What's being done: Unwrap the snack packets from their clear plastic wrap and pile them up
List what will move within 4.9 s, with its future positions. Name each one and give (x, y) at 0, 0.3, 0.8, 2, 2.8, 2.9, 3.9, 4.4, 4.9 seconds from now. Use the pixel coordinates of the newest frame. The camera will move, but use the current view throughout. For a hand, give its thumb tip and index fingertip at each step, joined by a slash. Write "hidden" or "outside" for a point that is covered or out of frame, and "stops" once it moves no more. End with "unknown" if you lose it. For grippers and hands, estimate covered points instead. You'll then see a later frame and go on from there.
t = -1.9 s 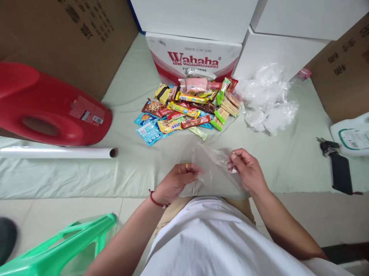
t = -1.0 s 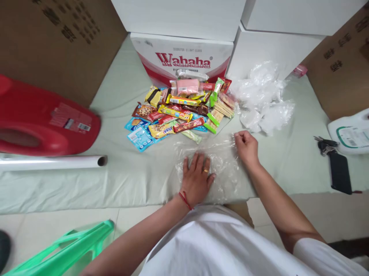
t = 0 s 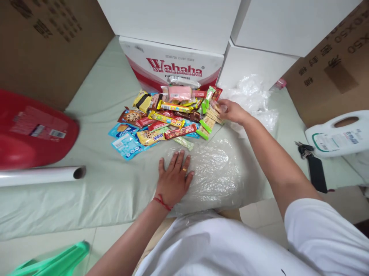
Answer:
green-edged cracker packet: (214, 113) (213, 115) (211, 113) (205, 171) (204, 175) (204, 176) (212, 178) stops
right hand: (218, 117)/(217, 104) (219, 118)/(218, 108) (216, 121)/(213, 107) (201, 178)/(216, 162) (209, 186)/(209, 169) (211, 187)/(209, 169) (240, 215)/(233, 207) (229, 211)/(224, 208) (239, 217)/(237, 208)

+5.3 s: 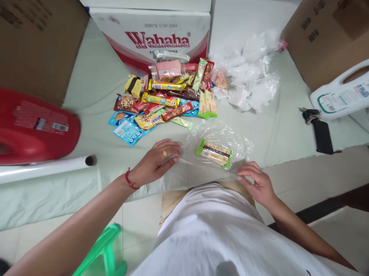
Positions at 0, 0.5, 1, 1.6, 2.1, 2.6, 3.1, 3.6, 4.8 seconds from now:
clear plastic wrap sheet: (214, 155) (221, 148) (224, 147) (209, 145) (205, 145) (210, 147) (220, 147) (224, 153) (211, 148)
green-edged cracker packet: (214, 154) (214, 154) (220, 154) (211, 151) (209, 148) (210, 149) (216, 148) (215, 152) (210, 147)
left hand: (177, 158)/(180, 158) (198, 122)/(199, 114) (214, 150)/(222, 142) (199, 146)/(200, 137) (182, 129)/(183, 130) (191, 133)/(188, 138) (216, 149)/(219, 150) (216, 159)/(221, 149) (208, 162)/(218, 159)
right hand: (239, 177)/(237, 178) (246, 164)/(247, 169) (228, 131)/(229, 127) (214, 148)/(214, 149) (205, 168)/(197, 158) (207, 170)/(200, 161) (219, 173)/(212, 169) (238, 148)/(236, 151) (214, 145)/(211, 146)

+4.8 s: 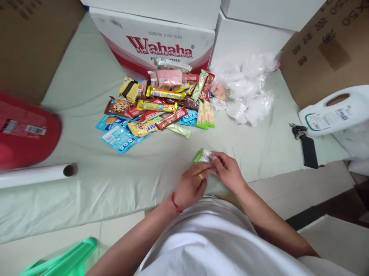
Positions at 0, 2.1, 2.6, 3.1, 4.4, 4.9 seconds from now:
clear plastic wrap sheet: (208, 159) (282, 114) hidden hidden hidden hidden
green-edged cracker packet: (206, 159) (282, 114) hidden hidden hidden hidden
clear plastic wrap sheet: (237, 110) (237, 110) (237, 110) (256, 110) (210, 136) (211, 136)
left hand: (205, 175)/(216, 172) (201, 135)/(200, 132) unknown
right hand: (211, 158)/(208, 158) (285, 103)/(288, 107) unknown

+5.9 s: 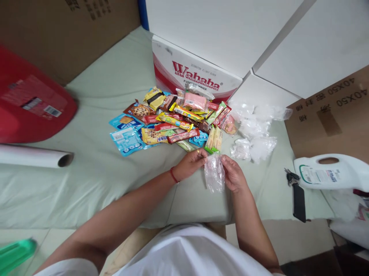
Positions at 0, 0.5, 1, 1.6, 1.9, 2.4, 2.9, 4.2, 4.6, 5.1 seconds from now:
clear plastic wrap sheet: (214, 172) (206, 171) (213, 169) (208, 169) (203, 167) (211, 163) (216, 173) (212, 184) (216, 187) (210, 191)
left hand: (211, 160)/(206, 161) (213, 161)/(207, 161) (201, 147)/(196, 150) (204, 148)/(197, 156) (203, 146)/(197, 154) (198, 141)/(195, 148) (196, 136)/(196, 148) (186, 158)/(186, 160) (200, 182)/(202, 186) (204, 172)/(208, 163)
right hand: (221, 158)/(218, 161) (209, 160)/(211, 161) (229, 159)/(230, 159) (228, 157)/(226, 159) (213, 160)/(215, 156) (241, 168)/(241, 170) (248, 177)/(249, 178) (219, 212)/(214, 214) (207, 214)/(205, 219) (215, 231)/(211, 229)

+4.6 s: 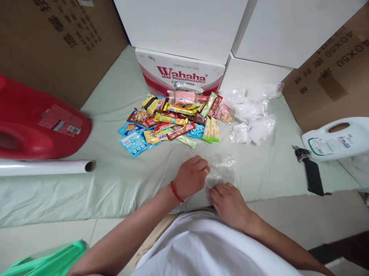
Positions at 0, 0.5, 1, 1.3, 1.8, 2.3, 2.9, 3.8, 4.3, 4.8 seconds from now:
clear plastic wrap sheet: (220, 172) (216, 176) (211, 176) (213, 176) (209, 169) (216, 178) (221, 178) (214, 178) stops
left hand: (202, 168)/(205, 172) (207, 160)/(210, 152) (207, 166)/(209, 156) (198, 171)/(197, 157) (207, 175)/(211, 171) (193, 156)/(193, 159) (207, 174)/(211, 166) (207, 171)/(209, 161) stops
right hand: (214, 196)/(212, 200) (223, 209)/(220, 208) (216, 166)/(213, 166) (238, 171)/(236, 173) (231, 170)/(230, 170) (240, 171)/(239, 173) (242, 162)/(240, 161) (203, 130)/(212, 132) (215, 126)/(221, 130) (203, 133)/(211, 129)

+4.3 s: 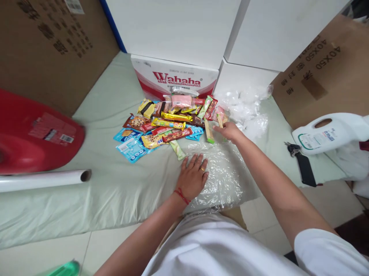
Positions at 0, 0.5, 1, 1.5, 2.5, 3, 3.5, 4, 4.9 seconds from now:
clear plastic wrap sheet: (218, 178) (218, 178) (218, 178) (218, 178) (218, 178) (214, 174) (210, 165) (219, 161) (215, 164)
green-edged cracker packet: (212, 129) (208, 130) (220, 160) (213, 169) (215, 171) (215, 171) (215, 171) (221, 169) (219, 167)
left hand: (208, 172)/(209, 160) (208, 172)/(209, 160) (206, 170)/(209, 159) (197, 169)/(204, 156) (195, 183)/(204, 169) (183, 202)/(188, 201) (177, 159)/(173, 159) (217, 172)/(219, 165) (193, 166)/(192, 171)
right hand: (213, 127)/(219, 131) (201, 135)/(208, 131) (230, 167)/(222, 156) (219, 177)/(217, 165) (230, 191)/(226, 173) (244, 193)/(236, 193) (233, 159)/(238, 165) (239, 161)/(238, 162) (213, 146)/(212, 147)

